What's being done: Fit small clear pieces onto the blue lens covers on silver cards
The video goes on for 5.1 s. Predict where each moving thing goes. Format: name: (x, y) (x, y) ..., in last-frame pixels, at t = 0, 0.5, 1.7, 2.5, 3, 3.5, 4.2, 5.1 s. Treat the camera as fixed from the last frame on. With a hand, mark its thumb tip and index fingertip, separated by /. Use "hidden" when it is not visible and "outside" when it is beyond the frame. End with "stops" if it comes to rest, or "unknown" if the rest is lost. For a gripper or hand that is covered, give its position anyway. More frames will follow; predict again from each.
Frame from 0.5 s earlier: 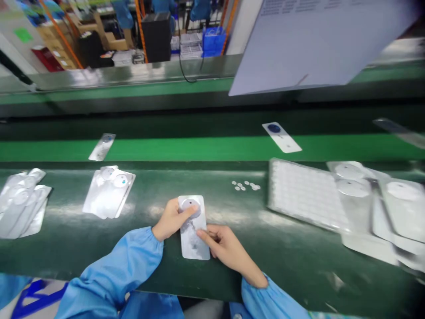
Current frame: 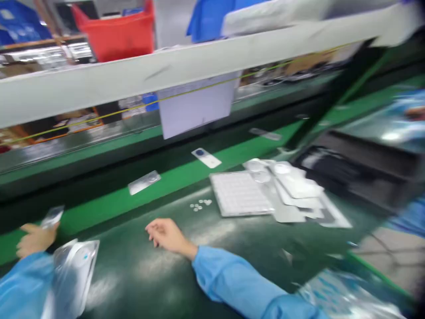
silver card with blue lens cover: (117, 231) (158, 244) (122, 267) (118, 263) stops
white card with dark blue lens ring: (207, 158) (207, 158) (184, 169) (150, 259) (153, 265) (154, 271) (155, 275) (155, 271)
small blue film tab: hidden hidden hidden (159, 239) (165, 248) hidden hidden (178, 265)
right hand: (142, 227)/(147, 233) (159, 252)/(164, 260) (186, 166)/(189, 164) (173, 276)/(176, 276) (179, 255)/(174, 251) (172, 254)/(163, 251) (177, 251)/(172, 256) (185, 261)/(179, 268)

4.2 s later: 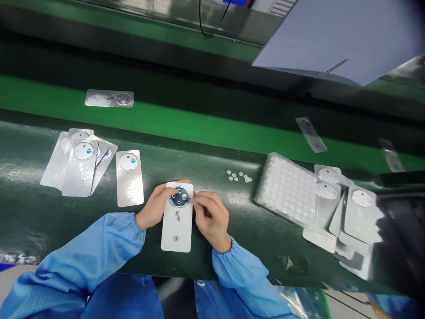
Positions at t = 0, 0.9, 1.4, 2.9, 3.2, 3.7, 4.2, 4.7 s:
small blue film tab: hidden (196, 215) hidden hidden hidden (187, 198) (187, 198) hidden
left hand: (181, 190)/(189, 183) (187, 193)/(191, 180) (187, 195)/(193, 185) (186, 196)/(193, 187) (192, 207)/(193, 187) (190, 199)/(191, 184) (190, 202)/(193, 188) (189, 204)/(191, 192)
right hand: (197, 200)/(190, 202) (206, 216)/(196, 218) (196, 201)/(193, 209) (195, 202)/(190, 206) (194, 202)/(189, 204) (196, 198)/(194, 183) (186, 201)/(185, 195) (193, 203)/(184, 193)

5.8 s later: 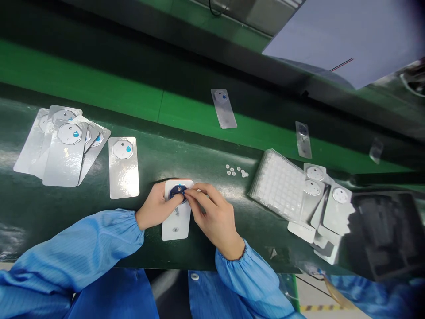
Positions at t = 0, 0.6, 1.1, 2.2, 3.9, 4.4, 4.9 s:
right hand: (190, 195)/(183, 192) (191, 195)/(183, 193) (190, 196)/(184, 193) (196, 199)/(184, 195) (196, 193)/(192, 194) (195, 193)/(190, 194) (191, 196)/(187, 196)

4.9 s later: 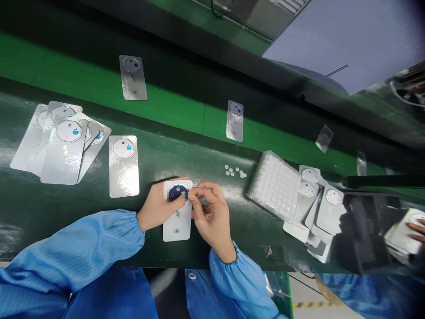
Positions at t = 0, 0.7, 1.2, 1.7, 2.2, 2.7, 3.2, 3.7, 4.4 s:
white card with dark blue lens ring: (177, 210) (178, 210) (178, 210) (175, 211) (177, 212) (175, 207) (177, 202) (179, 200) (224, 187)
small blue film tab: (188, 193) (225, 199) (238, 222) (250, 242) stops
left hand: (190, 197)/(187, 181) (191, 196)/(193, 185) (193, 196)/(186, 172) (196, 201)/(189, 175) (196, 200)/(187, 175) (196, 200)/(186, 173) (198, 206)/(187, 176) (233, 211)/(205, 172) (140, 87)/(125, 63)
right hand: (191, 195)/(187, 196) (231, 202)/(228, 204) (253, 225)/(248, 213) (197, 201)/(187, 199) (239, 206)/(227, 218) (260, 253)/(253, 254) unknown

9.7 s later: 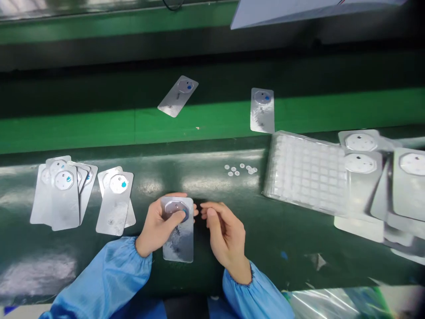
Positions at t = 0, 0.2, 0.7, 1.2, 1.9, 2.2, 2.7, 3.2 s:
silver card with blue lens cover: (178, 229) (180, 232) (182, 231) (183, 235) (183, 236) (177, 229) (172, 219) (175, 222)
left hand: (188, 211)/(186, 196) (190, 212)/(191, 200) (184, 209)/(191, 197) (185, 205)/(190, 193) (185, 205)/(189, 191) (182, 201)/(182, 187) (187, 200)/(179, 181) (182, 200)/(179, 182)
right hand: (210, 211)/(199, 208) (198, 218)/(189, 211) (194, 215)/(184, 208) (193, 216)/(183, 211) (196, 216)/(190, 216) (336, 275)/(333, 281) (300, 265)/(286, 251) outside

